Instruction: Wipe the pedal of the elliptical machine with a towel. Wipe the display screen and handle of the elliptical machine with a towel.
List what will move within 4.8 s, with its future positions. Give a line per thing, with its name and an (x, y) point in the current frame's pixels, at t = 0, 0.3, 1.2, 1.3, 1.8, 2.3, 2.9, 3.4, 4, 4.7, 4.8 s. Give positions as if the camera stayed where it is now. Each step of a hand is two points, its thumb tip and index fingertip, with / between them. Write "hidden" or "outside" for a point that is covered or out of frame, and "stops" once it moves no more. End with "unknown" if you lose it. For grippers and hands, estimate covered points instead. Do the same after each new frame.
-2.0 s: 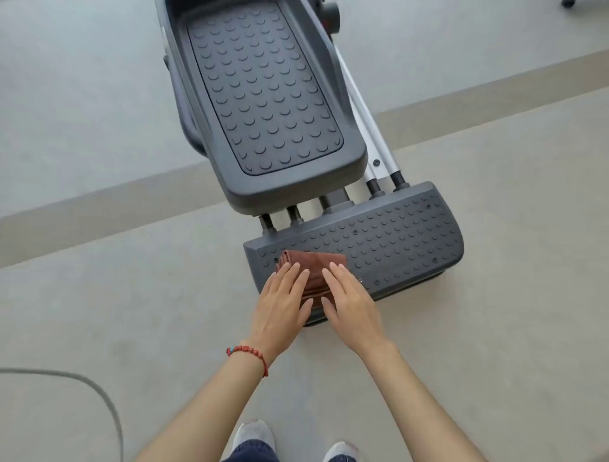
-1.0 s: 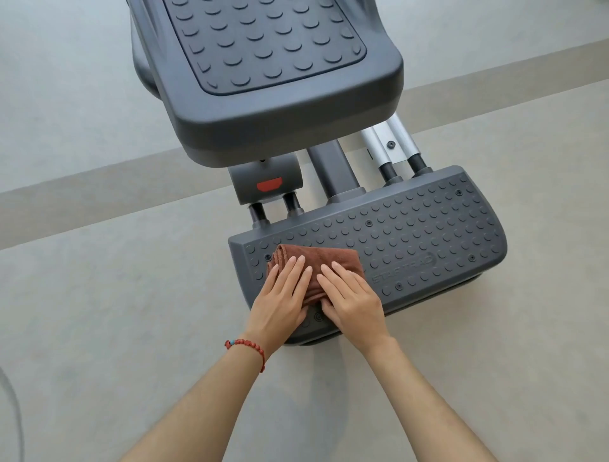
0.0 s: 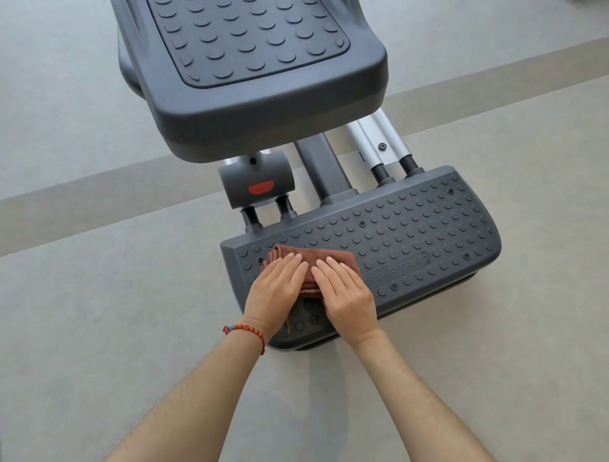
right hand: (325, 272)/(317, 265) (346, 265)/(337, 255) unknown

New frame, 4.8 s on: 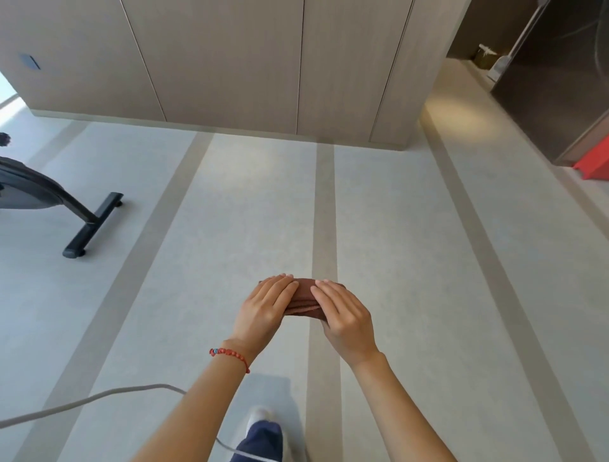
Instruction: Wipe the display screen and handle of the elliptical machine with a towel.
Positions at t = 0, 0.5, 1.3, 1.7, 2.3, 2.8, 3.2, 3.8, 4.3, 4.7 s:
folded brown towel: (303, 297) (286, 215) (228, 169) (193, 169) (144, 205) (64, 210) outside outside outside outside
left hand: (285, 293)/(293, 280) (271, 209)/(278, 201) (218, 169)/(217, 160) (184, 173)/(179, 165) (131, 208)/(124, 208) (50, 223)/(39, 209) outside outside outside outside
right hand: (326, 293)/(317, 285) (303, 212)/(297, 206) (241, 161)/(233, 159) (202, 157)/(194, 161) (151, 194)/(139, 196) (75, 195)/(57, 198) outside outside outside outside

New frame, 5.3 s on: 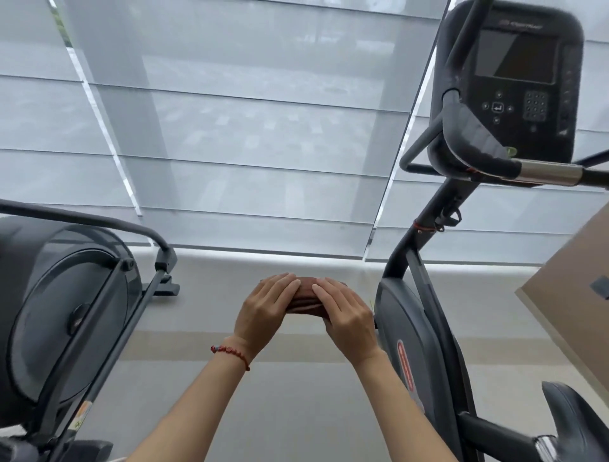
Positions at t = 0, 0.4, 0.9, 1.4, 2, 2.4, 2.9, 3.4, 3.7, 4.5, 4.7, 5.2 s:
folded brown towel: (304, 295) (324, 229) (325, 189) (324, 140) (357, 104) (383, 77) (422, 44) (455, 23) (463, 9) (462, 26) (457, 38) (446, 62)
left hand: (289, 287)/(296, 277) (310, 221)/(317, 213) (315, 183)/(320, 175) (314, 130)/(321, 127) (348, 100)/(354, 88) (373, 76)/(381, 61) (411, 37)/(421, 31) (445, 23)/(452, 5) (454, 9)/outside (452, 40)/(461, 20) (447, 49)/(456, 33) (435, 64)/(447, 59)
right hand: (324, 296)/(318, 284) (340, 231)/(335, 221) (339, 194)/(335, 183) (338, 150)/(333, 136) (370, 109)/(365, 94) (398, 74)/(394, 68) (437, 45)/(436, 31) (470, 16)/(468, 7) (480, 0)/outside (472, 22)/(467, 19) (469, 37)/(461, 31) (462, 66)/(454, 61)

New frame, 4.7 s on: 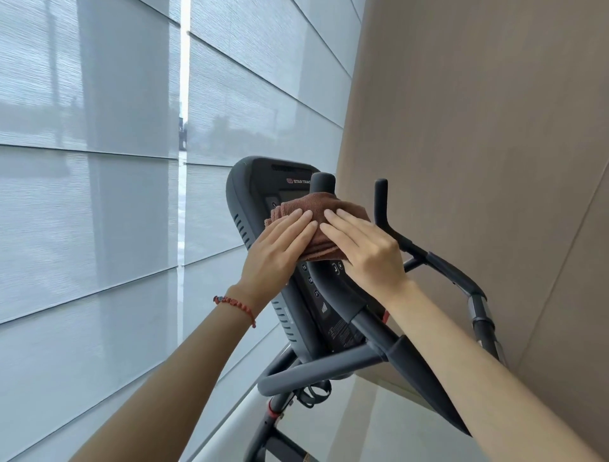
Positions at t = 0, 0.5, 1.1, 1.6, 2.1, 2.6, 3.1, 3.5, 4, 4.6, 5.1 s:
folded brown towel: (318, 227) (321, 262) (344, 290) (344, 288) (338, 273) (333, 260) (337, 230) (336, 209) (342, 210) (345, 228) (350, 264)
left hand: (301, 237)/(310, 218) (311, 270)/(316, 255) (339, 299)/(340, 281) (335, 291)/(345, 273) (329, 274)/(333, 260) (326, 265)/(338, 246) (333, 227)/(342, 215) (331, 206)/(337, 195) (348, 203)/(342, 196) (363, 225)/(340, 221) (365, 261)/(338, 257)
right hand: (344, 229)/(325, 220) (353, 267)/(331, 258) (378, 298)/(354, 281) (373, 289)/(354, 276) (370, 264)/(346, 261) (348, 255)/(337, 252) (347, 224)/(339, 222) (352, 205)/(341, 201) (352, 207)/(341, 200) (357, 228)/(336, 224) (367, 258)/(337, 259)

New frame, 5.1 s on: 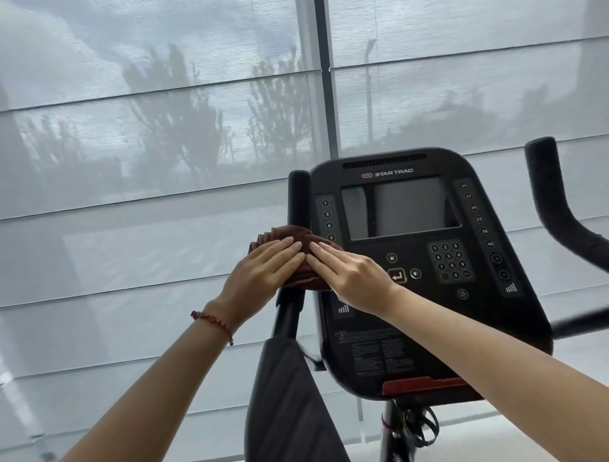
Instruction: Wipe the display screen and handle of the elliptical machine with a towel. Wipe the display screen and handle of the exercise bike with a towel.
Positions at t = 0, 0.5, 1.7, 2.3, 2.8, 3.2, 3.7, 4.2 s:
folded brown towel: (298, 257) (293, 277) (151, 327) outside outside outside hidden hidden
left hand: (287, 254)/(298, 250) (269, 280)/(292, 265) (130, 319)/(150, 302) (185, 455)/(197, 441) outside outside unknown
right hand: (324, 255)/(311, 253) (324, 275)/(308, 268) (152, 318)/(174, 311) outside/(227, 453) outside outside unknown

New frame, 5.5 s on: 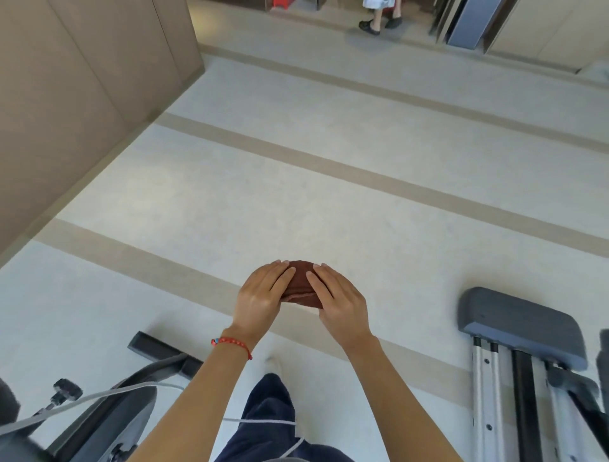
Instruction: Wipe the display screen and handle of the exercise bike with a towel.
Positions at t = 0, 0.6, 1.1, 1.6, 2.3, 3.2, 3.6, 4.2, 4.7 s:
folded brown towel: (300, 283) (296, 198) (310, 150) (271, 119) (182, 90) (93, 78) (19, 73) outside outside
left hand: (274, 278)/(290, 264) (274, 201)/(288, 184) (290, 155)/(300, 139) (254, 130)/(261, 109) (171, 104)/(170, 86) (84, 89)/(76, 77) (12, 87)/outside outside outside
right hand: (330, 276)/(311, 271) (320, 188)/(305, 190) (331, 134)/(316, 142) (284, 101)/(275, 112) (191, 68)/(184, 83) (94, 54)/(89, 72) (19, 47)/(16, 67) outside outside

